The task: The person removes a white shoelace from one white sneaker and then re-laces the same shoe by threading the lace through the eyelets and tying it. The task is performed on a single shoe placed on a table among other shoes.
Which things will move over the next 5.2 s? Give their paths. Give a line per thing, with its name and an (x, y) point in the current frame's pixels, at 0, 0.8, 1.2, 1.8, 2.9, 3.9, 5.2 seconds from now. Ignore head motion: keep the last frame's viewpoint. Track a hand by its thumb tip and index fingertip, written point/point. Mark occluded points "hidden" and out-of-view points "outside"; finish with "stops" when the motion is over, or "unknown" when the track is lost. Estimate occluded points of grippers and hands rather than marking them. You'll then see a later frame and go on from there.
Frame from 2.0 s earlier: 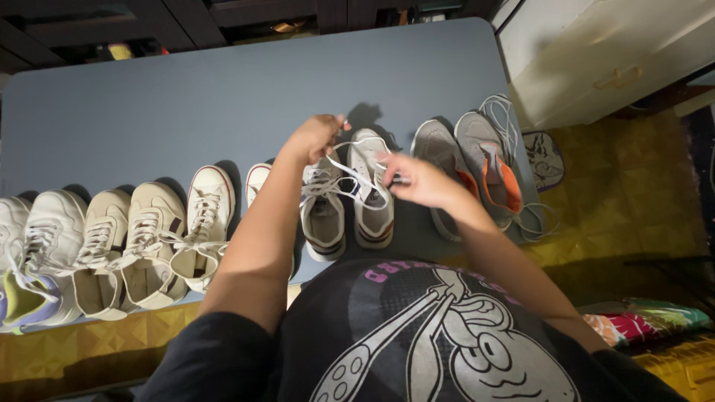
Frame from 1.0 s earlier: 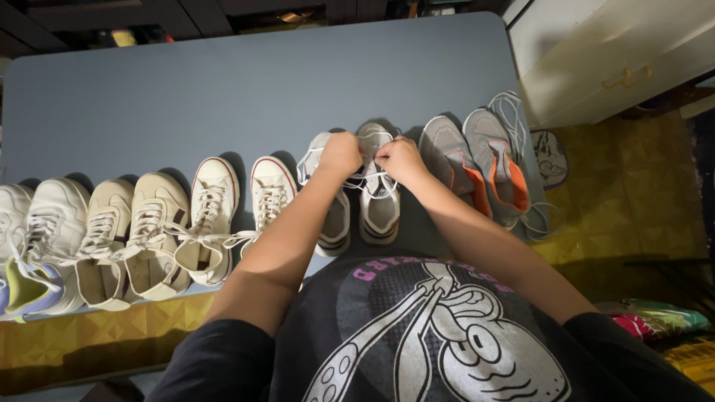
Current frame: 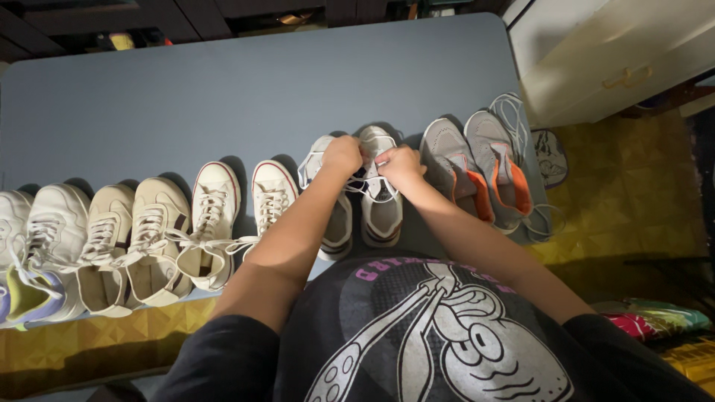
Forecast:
white shoelace: (373, 181) (375, 176) (394, 170) (389, 172) (378, 159) (379, 144) (385, 140)
left hand: (362, 160)/(361, 156) (365, 152)/(357, 149) (389, 145)/(386, 138) (386, 149)/(378, 147) (374, 151)/(369, 148) (379, 127)/(376, 120) (393, 116)/(388, 106)
right hand: (378, 169)/(377, 160) (383, 151)/(387, 148) (405, 144)/(402, 143) (407, 188)/(407, 187) (385, 146)/(391, 151) (393, 127)/(391, 124) (400, 106)/(399, 98)

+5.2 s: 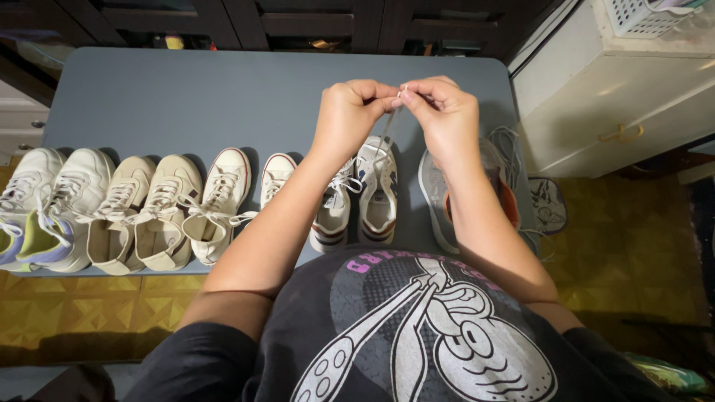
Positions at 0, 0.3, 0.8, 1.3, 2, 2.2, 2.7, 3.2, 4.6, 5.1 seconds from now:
white shoelace: (390, 121) (397, 114) (398, 116) (406, 101) (410, 99) (401, 101) (402, 101) (396, 115) (373, 154) (381, 162)
left hand: (399, 99)/(397, 92) (406, 94)/(399, 88) (411, 90)/(405, 82) (394, 105)/(390, 82) (402, 89)/(402, 82) (401, 79)/(406, 73) (406, 68)/(412, 60) (383, 102)/(380, 64) (371, 161)/(366, 145) (388, 188)/(371, 176)
right hand: (406, 94)/(407, 87) (412, 88)/(410, 80) (400, 112)/(400, 103) (407, 76)/(401, 80) (395, 119)/(404, 64) (386, 135)/(386, 123) (393, 118)/(391, 125) (408, 101)/(397, 98) (385, 137)/(375, 138) (377, 135)/(371, 134)

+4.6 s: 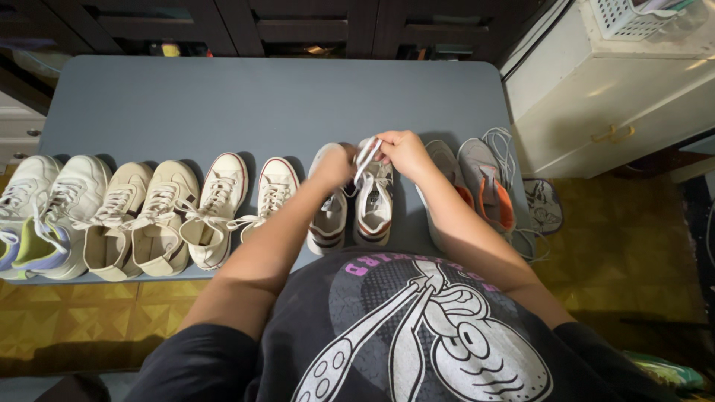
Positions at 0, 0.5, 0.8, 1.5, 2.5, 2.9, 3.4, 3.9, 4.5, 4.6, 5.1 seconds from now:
white shoelace: (368, 159) (376, 166) (374, 157) (403, 116) (390, 138) (370, 122) (382, 134) (354, 139) (371, 116) (366, 114) (351, 120)
left hand: (366, 166)/(360, 150) (384, 192)/(367, 181) (387, 178)/(369, 173) (359, 83)/(360, 79) (384, 129)/(381, 105) (321, 101)/(320, 106) (349, 171)/(350, 169) (350, 163)/(349, 160) (366, 107)/(371, 88) (361, 104)/(368, 87) (349, 92)/(349, 88)
right hand: (379, 142)/(369, 142) (372, 140)/(365, 140) (374, 121)/(369, 117) (418, 67)/(417, 58) (383, 111)/(378, 101) (415, 105)/(408, 114) (430, 85)/(426, 92) (383, 141)/(382, 130) (390, 145)/(398, 120) (390, 149)/(397, 122) (391, 136)/(385, 144)

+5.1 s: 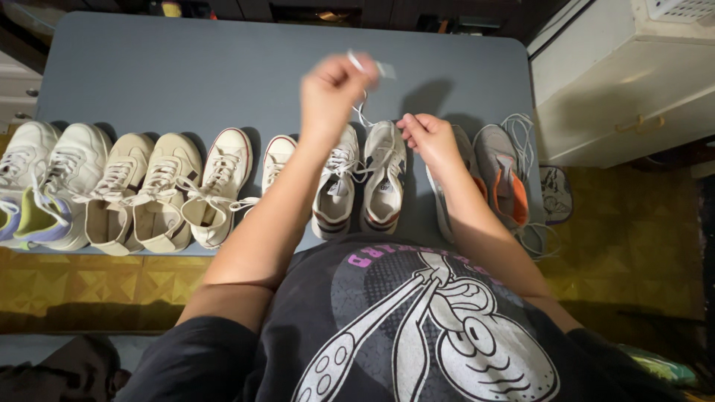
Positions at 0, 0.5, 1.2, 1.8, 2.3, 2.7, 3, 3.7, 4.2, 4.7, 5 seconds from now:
white shoelace: (369, 100) (362, 123) (362, 125) (362, 127) (365, 123) (377, 126) (391, 128) (434, 104) (397, 135) (384, 142) (397, 119)
left hand: (369, 70)/(369, 65) (362, 144)/(360, 142) (364, 152)/(359, 152) (371, 155)/(362, 148) (381, 161)/(353, 139) (396, 170)/(370, 163) (374, 171)/(369, 172) (393, 143)/(393, 134) (391, 124)/(394, 122) (373, 167)/(363, 140) (382, 179)/(367, 164)
right hand: (408, 119)/(401, 128) (398, 149)/(396, 152) (383, 162)/(383, 157) (380, 162)/(379, 155) (396, 151)/(397, 149) (398, 131)/(396, 133) (420, 96)/(415, 95) (523, 57)/(519, 55) (395, 157)/(396, 137) (391, 128)/(383, 123) (419, 92)/(413, 88)

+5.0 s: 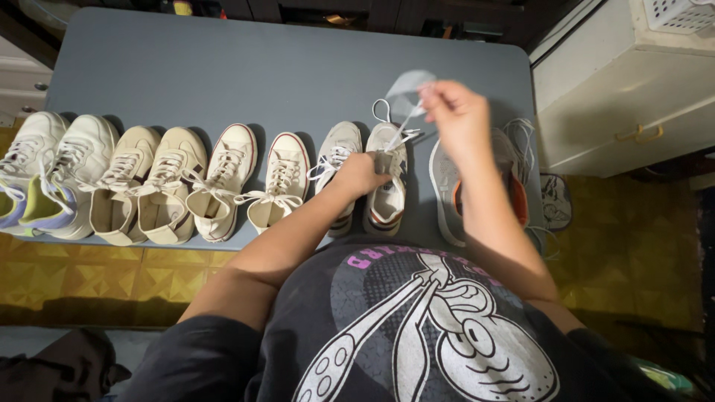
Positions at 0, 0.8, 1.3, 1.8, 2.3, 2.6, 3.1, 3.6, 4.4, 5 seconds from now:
white shoelace: (404, 121) (427, 122) (354, 125) (374, 129) (418, 130) (448, 121) (454, 124) (404, 138) (392, 140) (383, 149)
white sneaker with navy stripes: (385, 181) (383, 180) (383, 180) (383, 180) (376, 178) stops
left hand: (387, 180)/(373, 165) (416, 141)/(419, 131) (327, 76)/(334, 85) (359, 141)/(357, 140) (377, 166)/(375, 164) (386, 167)/(373, 162) (381, 166)/(386, 156) (396, 135)/(400, 148) (393, 140)/(378, 122) (379, 166)/(377, 160)
right hand: (428, 95)/(422, 90) (457, 113)/(450, 106) (404, 148)/(396, 129) (399, 149)/(400, 136) (466, 102)/(462, 93) (534, 96)/(530, 85) (560, 94)/(562, 61) (421, 116)/(418, 101) (396, 145)/(394, 139) (392, 154)/(391, 151)

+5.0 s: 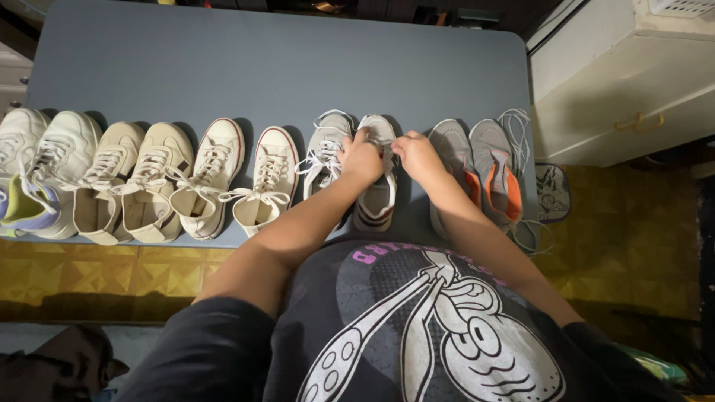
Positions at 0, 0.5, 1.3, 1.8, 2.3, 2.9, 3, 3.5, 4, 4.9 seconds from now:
white shoelace: (384, 143) (382, 143) (388, 146) (401, 117) (392, 115) (406, 110) (406, 113) (400, 120) (398, 144) (476, 113)
left hand: (381, 161)/(379, 154) (384, 158)/(390, 151) (385, 157)/(376, 153) (398, 85)/(394, 89) (371, 101)/(366, 105) (398, 138)/(395, 135) (398, 132)/(394, 127) (397, 109)/(401, 106) (389, 178)/(368, 167) (368, 151)/(362, 156)
right hand: (393, 148)/(393, 145) (396, 148)/(396, 146) (408, 161)/(399, 142) (408, 146)/(403, 128) (408, 113)/(401, 117) (416, 96)/(411, 93) (424, 102)/(418, 93) (399, 134)/(398, 140) (402, 137)/(389, 136) (592, 41)/(574, 34)

